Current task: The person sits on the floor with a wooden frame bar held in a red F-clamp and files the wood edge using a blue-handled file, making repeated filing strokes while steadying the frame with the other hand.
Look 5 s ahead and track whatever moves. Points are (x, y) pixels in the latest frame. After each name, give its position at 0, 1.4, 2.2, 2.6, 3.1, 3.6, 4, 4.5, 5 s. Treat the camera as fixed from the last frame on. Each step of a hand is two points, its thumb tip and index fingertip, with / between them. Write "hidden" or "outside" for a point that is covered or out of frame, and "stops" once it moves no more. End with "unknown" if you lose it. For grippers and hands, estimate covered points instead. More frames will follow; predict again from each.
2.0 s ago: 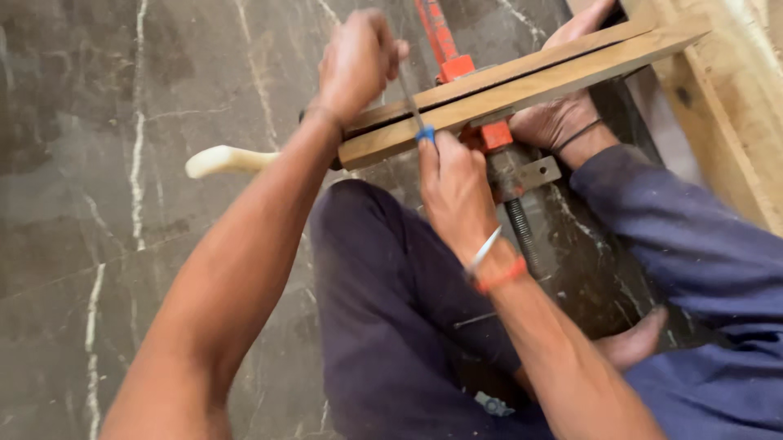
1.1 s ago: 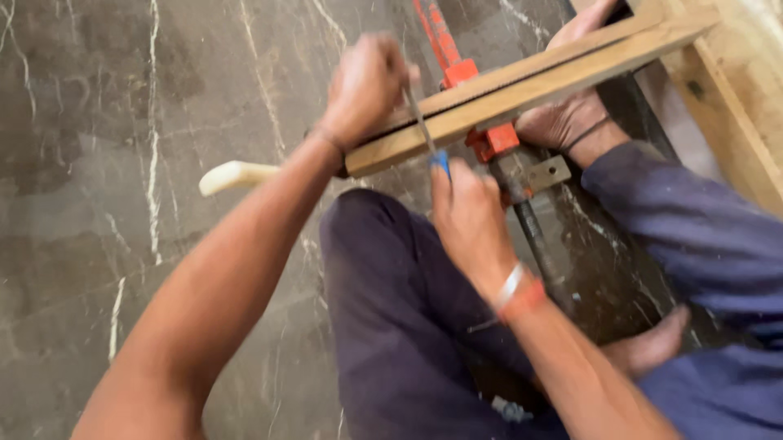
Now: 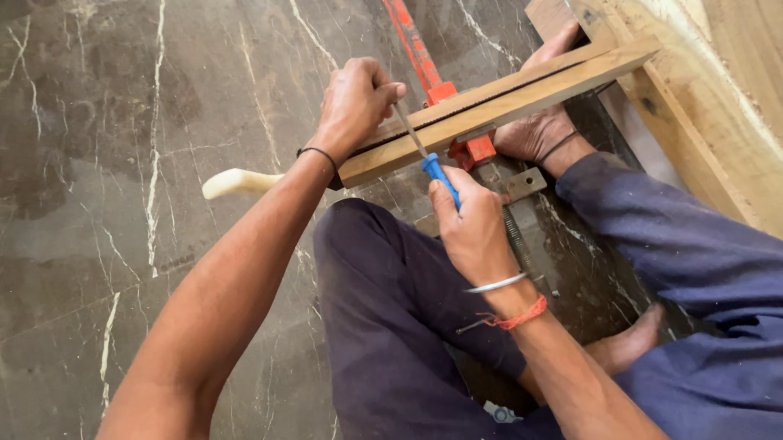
blue-handled metal file: (422, 149) (427, 184) (413, 161) (404, 143) (407, 137) (416, 155) (424, 179) (418, 170) (421, 152)
left hand: (401, 88)/(384, 100) (403, 114)/(387, 118) (394, 95)/(378, 104) (388, 81)/(374, 96) (388, 78)/(373, 91) (393, 91)/(378, 102) (401, 110)/(383, 116) (397, 102)/(382, 108) (399, 87)/(382, 99)
right hand: (435, 183)/(434, 173) (436, 205)/(445, 221) (423, 191)/(432, 206) (413, 165)/(424, 180) (418, 159)/(427, 177) (426, 178)/(435, 194) (434, 201)/(441, 216) (426, 190)/(435, 204) (431, 176)/(441, 196)

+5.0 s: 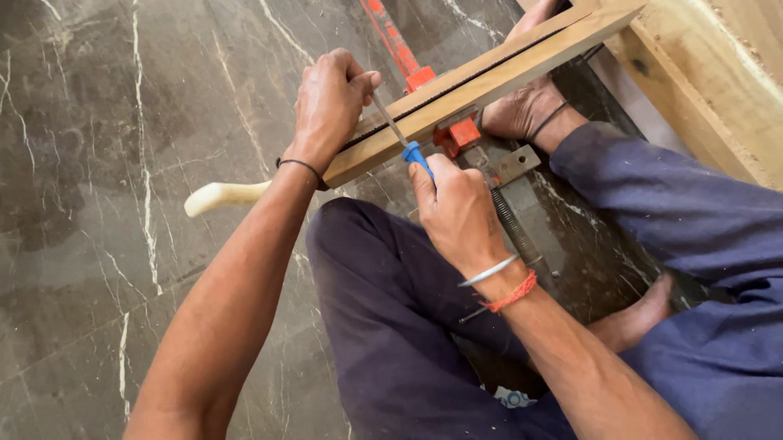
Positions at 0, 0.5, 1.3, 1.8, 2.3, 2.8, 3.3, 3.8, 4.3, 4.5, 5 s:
blue-handled metal file: (404, 141) (403, 145) (420, 177) (424, 181) (420, 176) (411, 123) (409, 158) (404, 148) (401, 151) (412, 175) (418, 185)
left hand: (375, 75)/(360, 90) (368, 77)/(360, 93) (383, 104)/(370, 115) (385, 103)/(375, 113) (380, 102)/(373, 112) (380, 54)/(365, 70) (389, 94)/(368, 107) (389, 79)/(376, 95) (380, 87)/(366, 114) (385, 105)/(365, 117) (389, 105)/(367, 116)
right hand: (415, 165)/(428, 183) (412, 166)/(424, 185) (429, 199)/(440, 215) (434, 204)/(443, 216) (428, 199)/(439, 215) (419, 144)/(433, 168) (417, 183)/(429, 199) (413, 170)/(425, 187) (415, 179)/(424, 193) (422, 201)/(433, 212) (425, 204)/(437, 218)

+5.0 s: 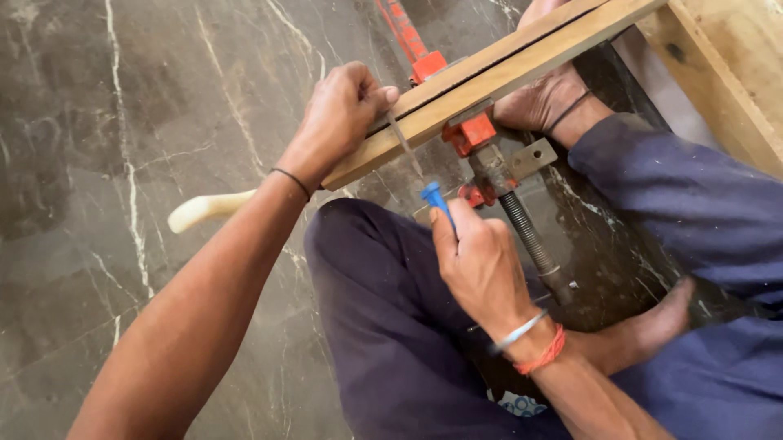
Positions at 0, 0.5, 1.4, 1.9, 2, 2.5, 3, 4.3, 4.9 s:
blue-handled metal file: (423, 180) (422, 166) (415, 151) (420, 157) (424, 167) (420, 124) (415, 155) (412, 135) (405, 127)
left hand: (391, 89)/(367, 101) (393, 89)/(367, 98) (387, 82)/(367, 94) (391, 87)/(372, 96) (392, 92)/(373, 99) (389, 48)/(365, 63) (389, 84)/(365, 94) (388, 56)/(365, 73) (383, 51)/(361, 67)
right hand: (433, 204)/(444, 218) (434, 196)/(445, 211) (426, 183)/(440, 202) (430, 187)/(444, 203) (436, 194)/(447, 210) (430, 155)/(442, 174) (425, 187)/(433, 192) (422, 160)/(429, 170) (413, 151)/(422, 162)

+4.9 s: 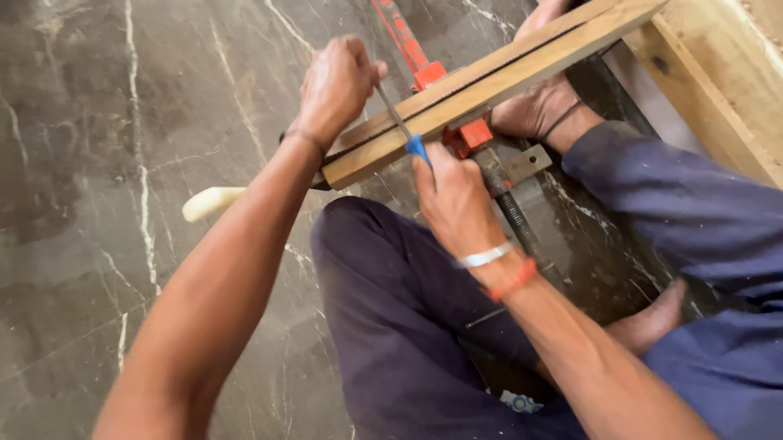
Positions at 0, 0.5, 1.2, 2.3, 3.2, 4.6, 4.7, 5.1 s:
blue-handled metal file: (406, 133) (409, 138) (423, 165) (402, 125) (422, 161) (408, 141) (425, 172) (409, 135)
left hand: (387, 63)/(365, 78) (390, 70)/(370, 83) (395, 95)/(378, 103) (384, 61)/(365, 73) (393, 90)/(376, 102) (382, 75)/(370, 90) (390, 100)/(375, 109) (382, 62)/(367, 81)
right hand: (414, 155)/(422, 166) (416, 161)/(426, 174) (433, 194)/(440, 204) (408, 147)/(418, 161) (435, 190)/(434, 181) (420, 169)/(427, 175) (437, 204)/(441, 197) (422, 159)/(427, 165)

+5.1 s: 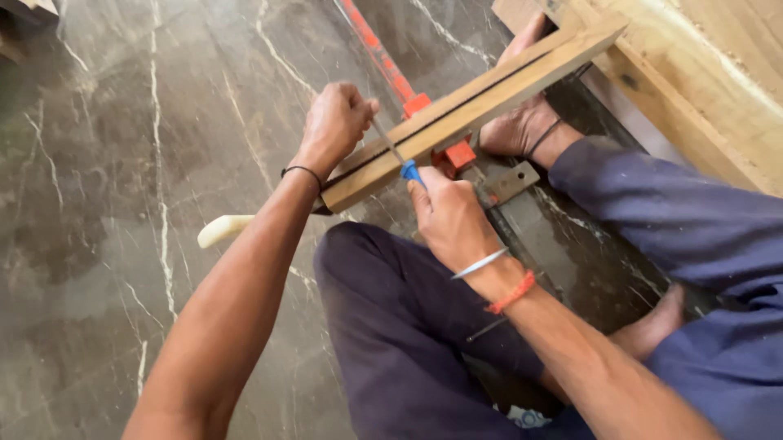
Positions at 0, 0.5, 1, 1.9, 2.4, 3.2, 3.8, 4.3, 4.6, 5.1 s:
blue-handled metal file: (401, 160) (410, 166) (408, 178) (394, 158) (393, 150) (420, 191) (408, 165) (406, 161) (424, 191) (426, 194)
left hand: (374, 97)/(362, 115) (381, 105)/(368, 122) (378, 118)/(364, 135) (369, 102)/(359, 120) (370, 97)/(356, 115) (388, 125)/(373, 134) (375, 108)/(369, 120) (376, 106)/(368, 118) (391, 128)/(378, 138) (391, 127)/(378, 137)
right hand: (413, 181)/(418, 187) (419, 187)/(425, 196) (419, 203)/(423, 205) (403, 174)/(412, 184) (400, 165)/(409, 176) (427, 211)/(434, 213) (416, 187)/(426, 197) (412, 179)/(422, 192) (432, 214)/(441, 222) (432, 214)/(441, 222)

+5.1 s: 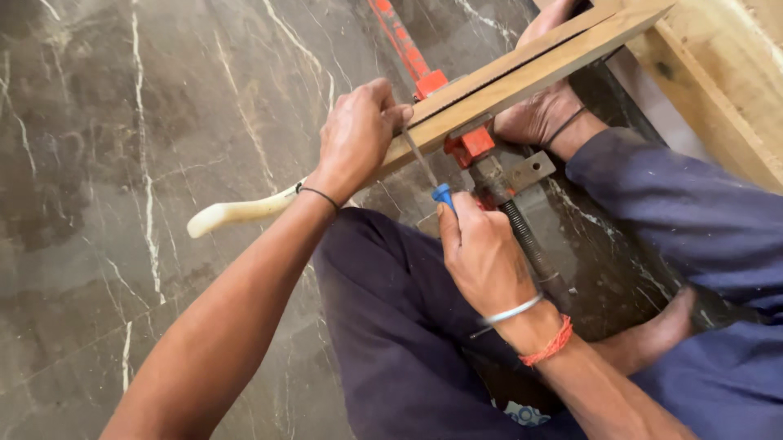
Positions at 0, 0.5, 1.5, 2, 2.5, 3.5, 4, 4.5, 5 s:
blue-handled metal file: (434, 181) (434, 181) (421, 151) (413, 136) (415, 138) (427, 160) (419, 140) (421, 155) (412, 142)
left hand: (399, 105)/(384, 114) (401, 104)/(383, 111) (395, 81)/(382, 95) (390, 64)/(376, 82) (388, 66)/(375, 83) (395, 91)/(383, 103) (390, 72)/(376, 88) (391, 90)/(374, 101) (386, 75)/(373, 92)
right hand: (441, 203)/(450, 212) (442, 204)/(453, 212) (430, 176)/(437, 184) (418, 153)/(428, 166) (418, 156)/(430, 170) (432, 182)/(443, 196) (429, 161)/(440, 177) (427, 177)/(438, 189) (418, 161)/(430, 179)

